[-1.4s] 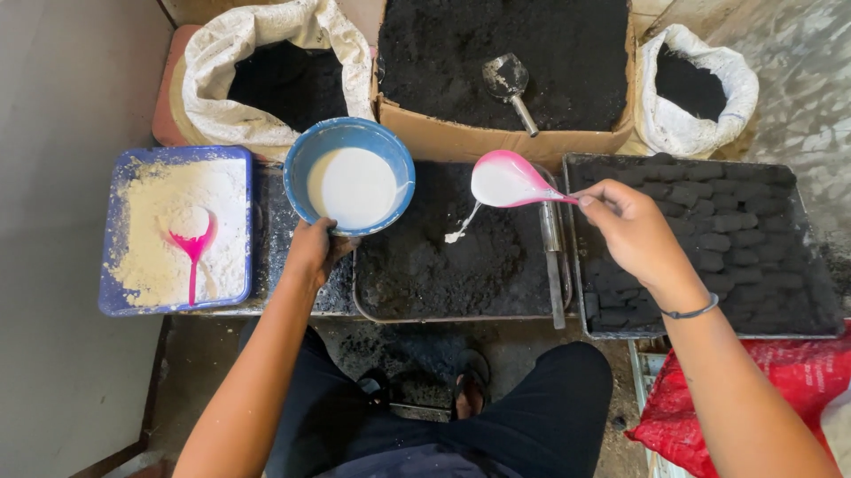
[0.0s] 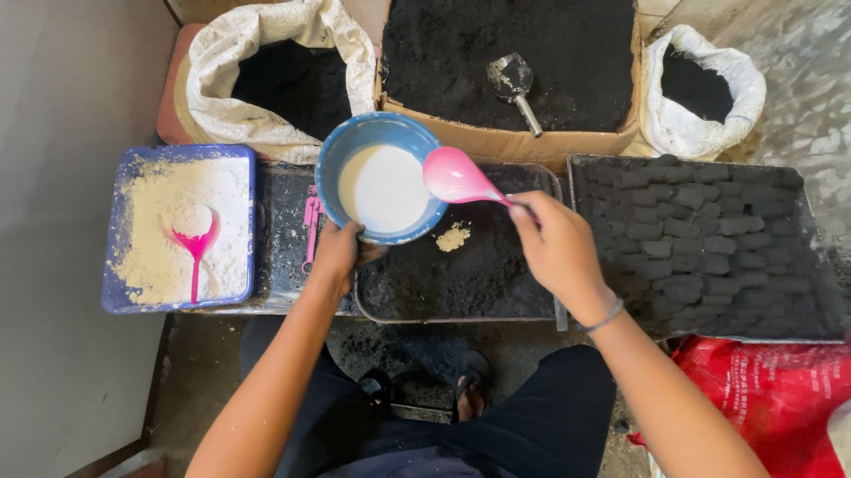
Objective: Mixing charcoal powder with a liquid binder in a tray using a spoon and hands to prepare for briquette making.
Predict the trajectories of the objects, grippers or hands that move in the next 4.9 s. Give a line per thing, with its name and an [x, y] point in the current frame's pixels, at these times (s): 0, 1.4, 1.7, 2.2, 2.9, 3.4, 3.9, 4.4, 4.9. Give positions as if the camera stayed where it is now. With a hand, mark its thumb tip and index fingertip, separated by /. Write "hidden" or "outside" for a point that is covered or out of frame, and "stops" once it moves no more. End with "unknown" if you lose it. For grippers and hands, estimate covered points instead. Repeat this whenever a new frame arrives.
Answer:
blue plastic bowl: [382, 178] [428, 189] [428, 192] [407, 185] [347, 181] [340, 186] [341, 187] [377, 195] [337, 189]
pink plastic ladle spoon: [467, 182] [458, 208] [476, 192] [506, 179] [525, 190] [535, 190] [517, 199] [464, 207] [370, 215]
left hand: [360, 221]/[342, 208] [401, 229]/[379, 216] [399, 232]/[379, 221] [387, 224]/[374, 215] [334, 223]/[322, 217] [327, 229]/[314, 224] [329, 230]/[317, 224] [360, 237]/[349, 229] [325, 234]/[318, 228]
right hand: [511, 211]/[504, 203] [507, 217]/[503, 221] [533, 202]/[527, 207] [568, 192]/[560, 202] [597, 205]/[589, 210] [604, 208]/[595, 212] [577, 219]/[572, 215] [520, 221]/[511, 224] [497, 218]/[490, 214]

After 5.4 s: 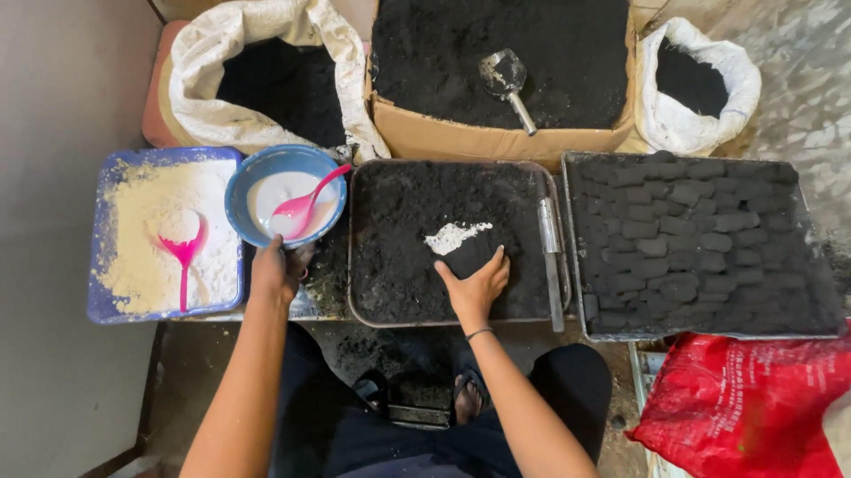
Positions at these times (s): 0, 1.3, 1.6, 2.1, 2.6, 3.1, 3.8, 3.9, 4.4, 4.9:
black charcoal mixture: [463, 255] [451, 230] [445, 245] [440, 243] [438, 231] [444, 225] [446, 236] [445, 238] [449, 216] [447, 231]
left hand: [276, 230]/[274, 235] [448, 276]/[433, 214] [427, 266]/[426, 236] [443, 302]/[431, 224] [432, 268]/[429, 208] [422, 245]/[404, 196] [442, 277]/[444, 214] [440, 272]/[442, 214] [437, 234]/[436, 210] [423, 213]/[425, 206]
right hand: [435, 266]/[500, 249] [432, 244]/[456, 208] [453, 253]/[457, 224] [422, 285]/[440, 224] [436, 249]/[440, 209] [461, 235]/[475, 199] [449, 269]/[453, 215] [451, 262]/[454, 215] [449, 237]/[460, 209] [472, 241]/[474, 227]

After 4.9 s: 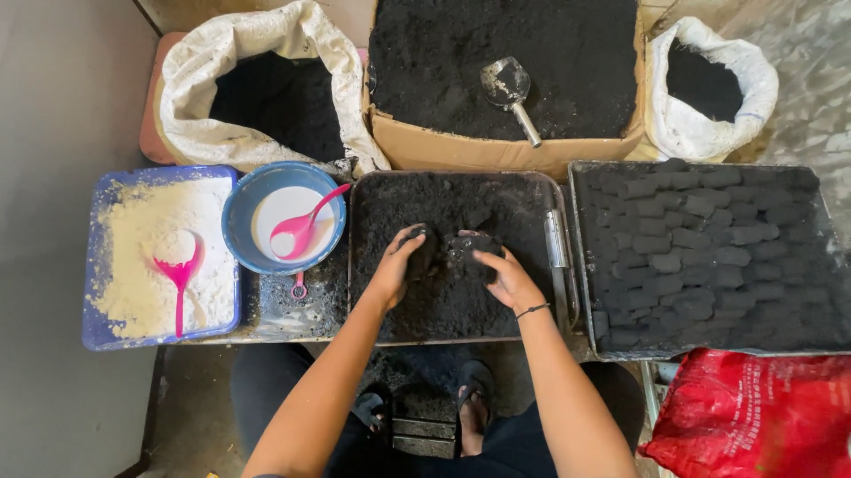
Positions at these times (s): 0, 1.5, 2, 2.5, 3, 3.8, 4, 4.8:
left hand: [423, 233]/[426, 224] [450, 296]/[445, 227] [425, 252]/[429, 237] [428, 313]/[414, 239] [415, 296]/[428, 235] [428, 259]/[421, 244] [424, 276]/[426, 226] [430, 269]/[434, 237]
right hand: [476, 259]/[478, 243] [442, 299]/[457, 225] [446, 264]/[454, 244] [464, 314]/[480, 238] [466, 303]/[453, 232] [457, 271]/[459, 248] [463, 279]/[461, 236] [451, 278]/[448, 232]

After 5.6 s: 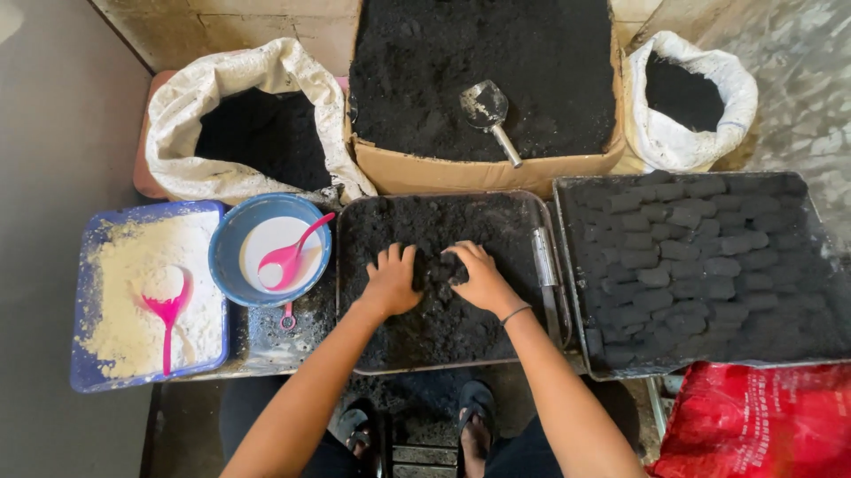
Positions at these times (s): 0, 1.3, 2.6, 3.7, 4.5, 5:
black charcoal mixture: [436, 276] [424, 274] [437, 296] [423, 266] [426, 303] [429, 284]
left hand: [422, 291]/[412, 251] [412, 293]/[411, 265] [430, 349]/[419, 269] [400, 268]/[408, 243] [392, 373]/[386, 285] [419, 301]/[407, 245]
right hand: [452, 283]/[445, 255] [433, 285]/[436, 264] [459, 323]/[452, 256] [450, 262]/[433, 237] [473, 356]/[464, 270] [450, 308]/[445, 243]

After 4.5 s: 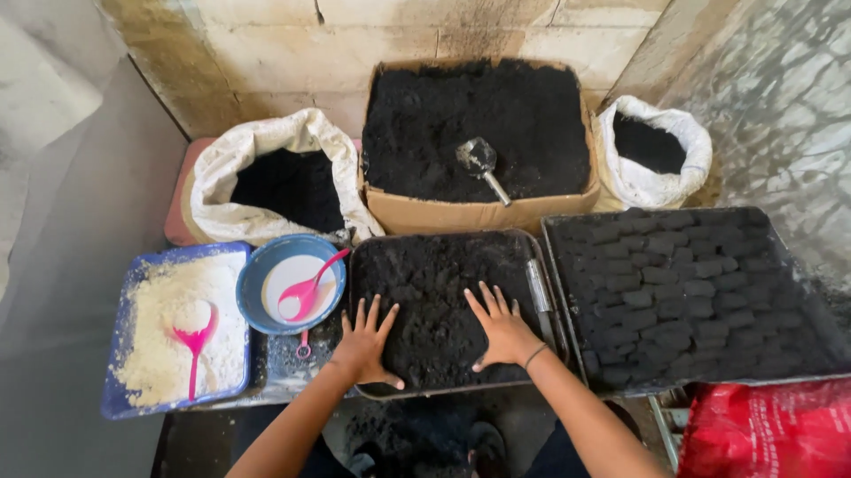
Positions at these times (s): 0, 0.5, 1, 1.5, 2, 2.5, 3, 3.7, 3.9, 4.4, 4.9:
black charcoal mixture: [432, 323] [434, 308] [435, 305] [436, 288] [442, 294] [437, 292] [441, 296] [442, 295] [434, 286] [434, 272] [431, 289]
left hand: [403, 387]/[396, 307] [425, 325]/[414, 274] [413, 302]/[416, 287] [417, 292]/[418, 263] [443, 324]/[414, 265] [441, 310]/[406, 269] [438, 288]/[422, 286] [415, 259]/[399, 249] [405, 247]/[388, 235] [436, 253]/[430, 238] [442, 294]/[437, 272]
right hand: [477, 371]/[465, 293] [455, 331]/[448, 271] [458, 305]/[448, 285] [458, 284]/[453, 276] [456, 294]/[472, 258] [448, 300]/[465, 257] [452, 301]/[452, 290] [476, 258]/[481, 242] [462, 245]/[471, 230] [435, 245]/[433, 231] [441, 282]/[435, 265]

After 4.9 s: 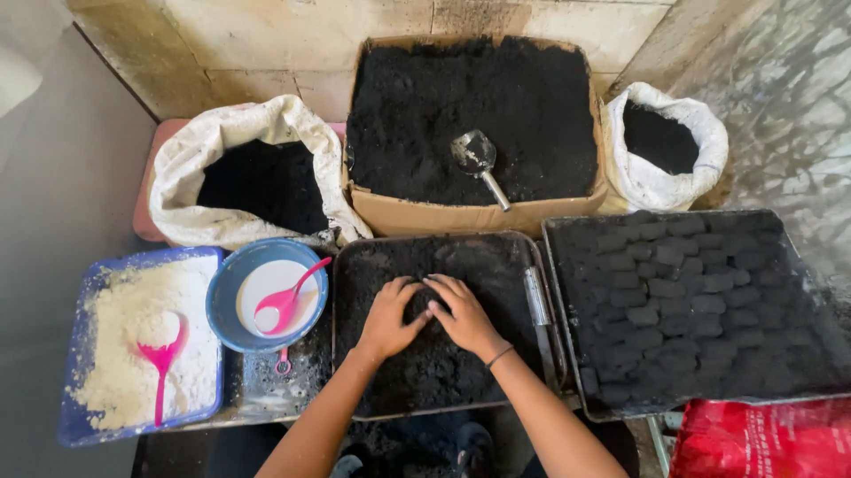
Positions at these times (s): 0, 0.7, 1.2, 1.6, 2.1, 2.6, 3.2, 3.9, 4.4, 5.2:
black charcoal mixture: [420, 311] [427, 321] [432, 324] [428, 312] [428, 306] [426, 305] [425, 313] [418, 317] [419, 325] [420, 318]
left hand: [432, 316]/[427, 290] [438, 351]/[426, 291] [431, 319]/[384, 295] [440, 318]/[393, 291] [435, 307]/[421, 291] [419, 309]/[414, 285] [412, 322]/[402, 293] [445, 376]/[406, 302] [432, 371]/[405, 297] [406, 336]/[406, 309]
right hand: [431, 304]/[424, 283] [422, 327]/[430, 290] [454, 320]/[478, 297] [440, 317]/[461, 290] [432, 304]/[433, 291] [431, 305]/[432, 302] [430, 319]/[434, 300] [400, 299]/[401, 282] [411, 340]/[417, 304] [431, 304]/[440, 297]

